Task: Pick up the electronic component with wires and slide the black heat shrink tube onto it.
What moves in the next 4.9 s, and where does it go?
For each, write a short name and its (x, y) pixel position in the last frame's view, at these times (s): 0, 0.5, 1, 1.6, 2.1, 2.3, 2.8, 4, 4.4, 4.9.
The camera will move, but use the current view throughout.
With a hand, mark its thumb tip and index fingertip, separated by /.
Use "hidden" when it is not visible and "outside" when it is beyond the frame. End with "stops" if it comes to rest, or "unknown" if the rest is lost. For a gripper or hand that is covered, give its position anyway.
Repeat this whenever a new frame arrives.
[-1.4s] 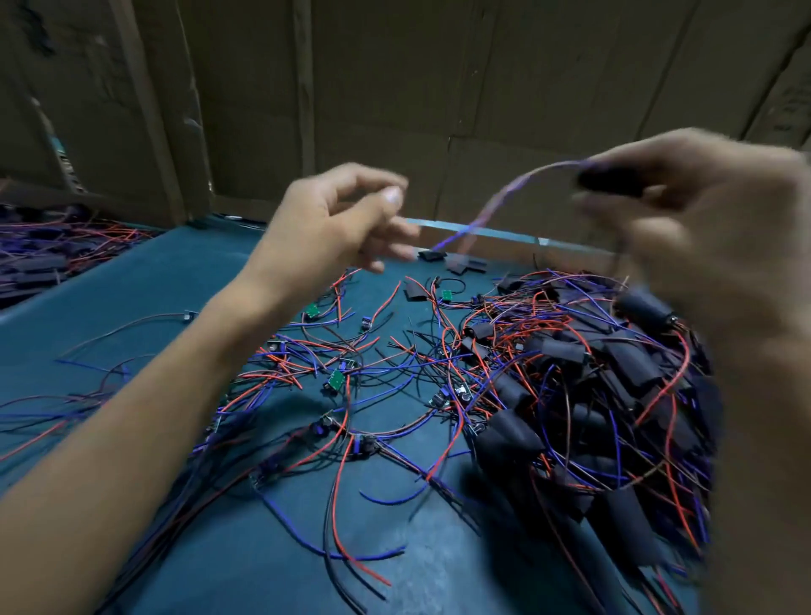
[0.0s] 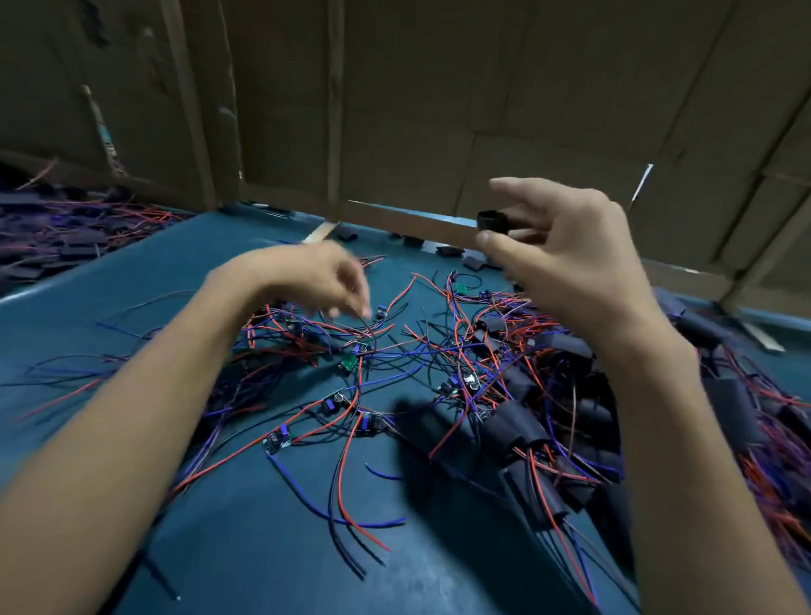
black heat shrink tube: (493, 222) (527, 209) (506, 216) (517, 214) (538, 210) (530, 214) (442, 248) (508, 240) (467, 247) (487, 243)
small green circuit board with wires: (370, 422) (370, 422) (370, 422) (379, 429) (407, 246) (385, 201) (376, 205) (314, 248) (332, 267) (338, 258)
small green circuit board with wires: (347, 363) (374, 277) (378, 258) (377, 286) (375, 312) stops
left hand: (373, 315)/(364, 311) (363, 288)/(371, 281) (381, 258)/(386, 243) (392, 449)/(382, 410) (412, 275)/(408, 254) (396, 223)/(405, 217) (403, 216)/(411, 239) (416, 205)/(409, 217) (445, 226)/(430, 234) (439, 190)/(420, 208)
right hand: (486, 234)/(486, 186) (514, 222)/(527, 162) (491, 233)/(498, 212) (502, 231)/(509, 210) (523, 225)/(530, 211) (520, 230)/(522, 222) (447, 258)/(420, 240) (512, 264)/(500, 232) (466, 276)/(459, 244) (486, 275)/(478, 244)

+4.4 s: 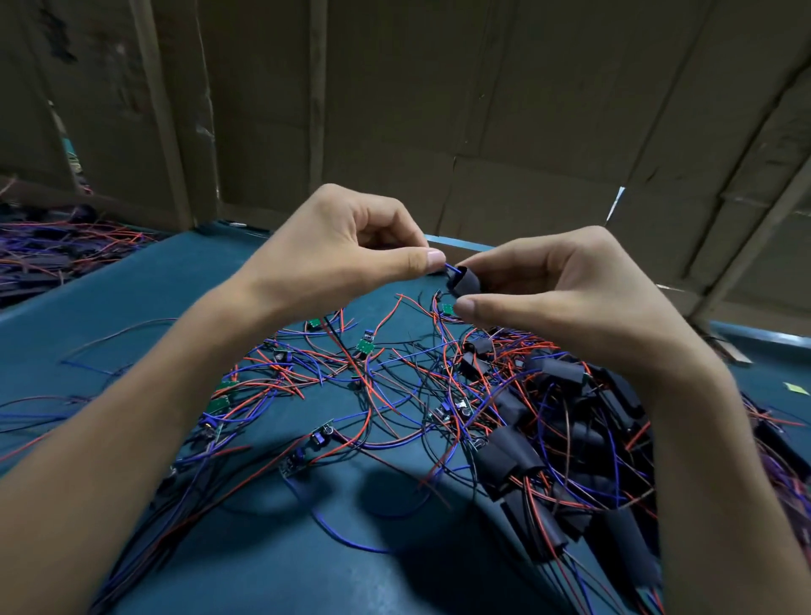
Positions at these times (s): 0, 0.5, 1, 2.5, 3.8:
black heat shrink tube: (464, 281) (484, 278) (490, 261) (468, 276) (507, 250)
small green circuit board with wires: (327, 304) (333, 296) (340, 297) (430, 267) (491, 258)
left hand: (441, 260)/(425, 268) (435, 226)/(415, 243) (429, 230)/(406, 245) (434, 298)/(442, 266) (448, 284)/(519, 184)
right hand: (463, 311)/(455, 279) (483, 309)/(474, 278) (489, 285)/(482, 257) (461, 299)/(454, 264) (509, 267)/(499, 240)

